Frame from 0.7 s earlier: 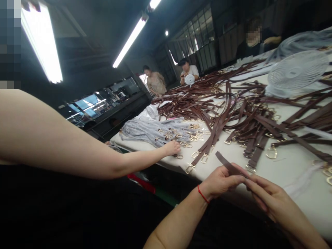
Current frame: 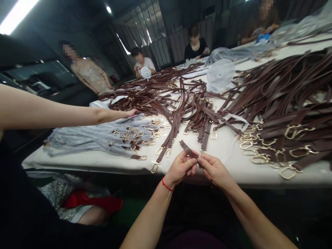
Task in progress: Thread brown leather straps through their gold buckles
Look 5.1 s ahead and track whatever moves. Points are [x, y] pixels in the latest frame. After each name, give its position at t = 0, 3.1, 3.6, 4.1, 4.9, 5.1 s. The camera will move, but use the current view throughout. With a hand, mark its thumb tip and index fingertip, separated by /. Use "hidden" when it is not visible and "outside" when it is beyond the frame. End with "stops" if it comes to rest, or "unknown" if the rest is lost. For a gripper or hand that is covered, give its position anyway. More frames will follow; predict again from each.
long brown leather strap with gold clasp: [196, 156] [180, 136] [180, 138] [183, 148] [179, 130] [173, 127]
left hand: [197, 159]/[198, 156] [157, 116]/[161, 116] [175, 129]/[175, 130] [179, 132]/[190, 135] [157, 118]/[160, 120] [161, 122]/[163, 123]

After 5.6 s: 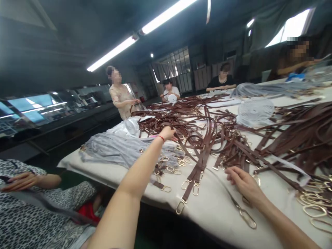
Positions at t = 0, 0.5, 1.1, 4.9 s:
long brown leather strap with gold clasp: [203, 158] [203, 158] [205, 155] [217, 226]
right hand: [226, 170]/[225, 175] [224, 171]/[226, 178] [225, 174]/[227, 180] outside

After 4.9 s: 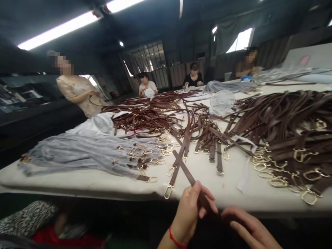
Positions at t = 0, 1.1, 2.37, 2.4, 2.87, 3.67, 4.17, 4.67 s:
long brown leather strap with gold clasp: [202, 197] [248, 199] [220, 173] [219, 172] [214, 170] [212, 167] [217, 177] [234, 212]
short brown strap with gold buckle: hidden [210, 143] [219, 218] [218, 219] [210, 220] [192, 186] [187, 175] [194, 170]
left hand: [199, 182]/[214, 200] [213, 150]/[212, 153] outside outside outside [191, 215]/[192, 219] [188, 189]/[198, 195] [200, 176]/[209, 186]
right hand: [228, 223]/[220, 218] [249, 202]/[243, 211] [215, 177]/[218, 175] [215, 175]/[217, 174] [215, 174]/[216, 169] [197, 150]/[196, 146] [210, 166]/[207, 172] [236, 214]/[229, 214]

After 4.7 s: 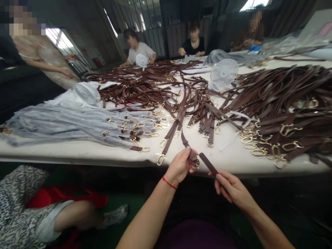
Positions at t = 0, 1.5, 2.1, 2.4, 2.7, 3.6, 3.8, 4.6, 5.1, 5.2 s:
long brown leather strap with gold clasp: [216, 174] [221, 176] [222, 183] [218, 177] [212, 171] [201, 156] [198, 154] [231, 171] [223, 158] [220, 153]
short brown strap with gold buckle: [184, 140] [197, 149] [195, 147] [195, 146] [194, 146] [197, 156] [195, 155] [185, 143] [188, 145] [187, 148]
left hand: [190, 146]/[197, 154] [218, 168]/[215, 169] [204, 157]/[203, 164] [204, 156]/[202, 164] [203, 159]/[202, 165] [207, 157]/[203, 164] [204, 157]/[202, 161] [205, 156]/[202, 157] [208, 165]/[208, 156] [212, 168]/[209, 157]
right hand: [217, 174]/[211, 175] [216, 178]/[213, 180] [225, 183]/[222, 188] [222, 177]/[219, 182] [214, 171]/[212, 176] [208, 165]/[207, 169] [208, 164]/[206, 162] [219, 163]/[215, 163] [210, 160]/[208, 158] [210, 159]/[209, 158]

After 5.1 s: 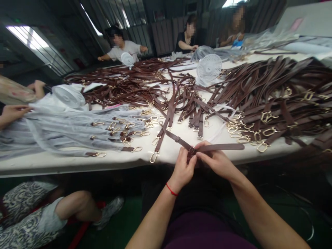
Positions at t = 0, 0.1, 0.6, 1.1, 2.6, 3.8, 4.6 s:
long brown leather strap with gold clasp: [210, 148] [207, 144] [212, 146] [204, 160] [203, 161] [196, 157] [198, 158]
short brown strap with gold buckle: [177, 140] [177, 143] [189, 138] [187, 139] [179, 139] stops
left hand: [198, 156]/[197, 148] [201, 159]/[198, 149] [203, 158]/[204, 156] [197, 156]/[200, 153] [192, 154]/[194, 150] [194, 158]/[197, 154] [190, 148]/[198, 151]
right hand: [198, 152]/[196, 150] [198, 151]/[197, 150] [218, 131]/[214, 141] [200, 154]/[209, 169] [203, 149]/[207, 161] [192, 156]/[193, 157] [194, 159]/[188, 157]

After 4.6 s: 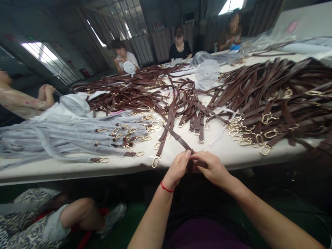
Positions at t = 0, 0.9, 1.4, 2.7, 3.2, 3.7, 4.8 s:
long brown leather strap with gold clasp: [199, 163] [193, 162] [195, 153] [200, 176] [192, 162] [188, 165] [184, 163]
short brown strap with gold buckle: [181, 141] [175, 143] [175, 143] [174, 148] [172, 146] [170, 144] [170, 141]
left hand: [191, 152]/[199, 156] [182, 147]/[190, 155] [185, 148]/[192, 153] [174, 143]/[179, 147] [174, 142]/[178, 146] [175, 143]/[181, 146] [178, 148]/[185, 149]
right hand: [196, 163]/[189, 162] [192, 155]/[196, 154] [190, 156]/[194, 159] [193, 160]/[185, 162] [195, 161]/[192, 172] [188, 159]/[191, 169] [184, 157]/[185, 162]

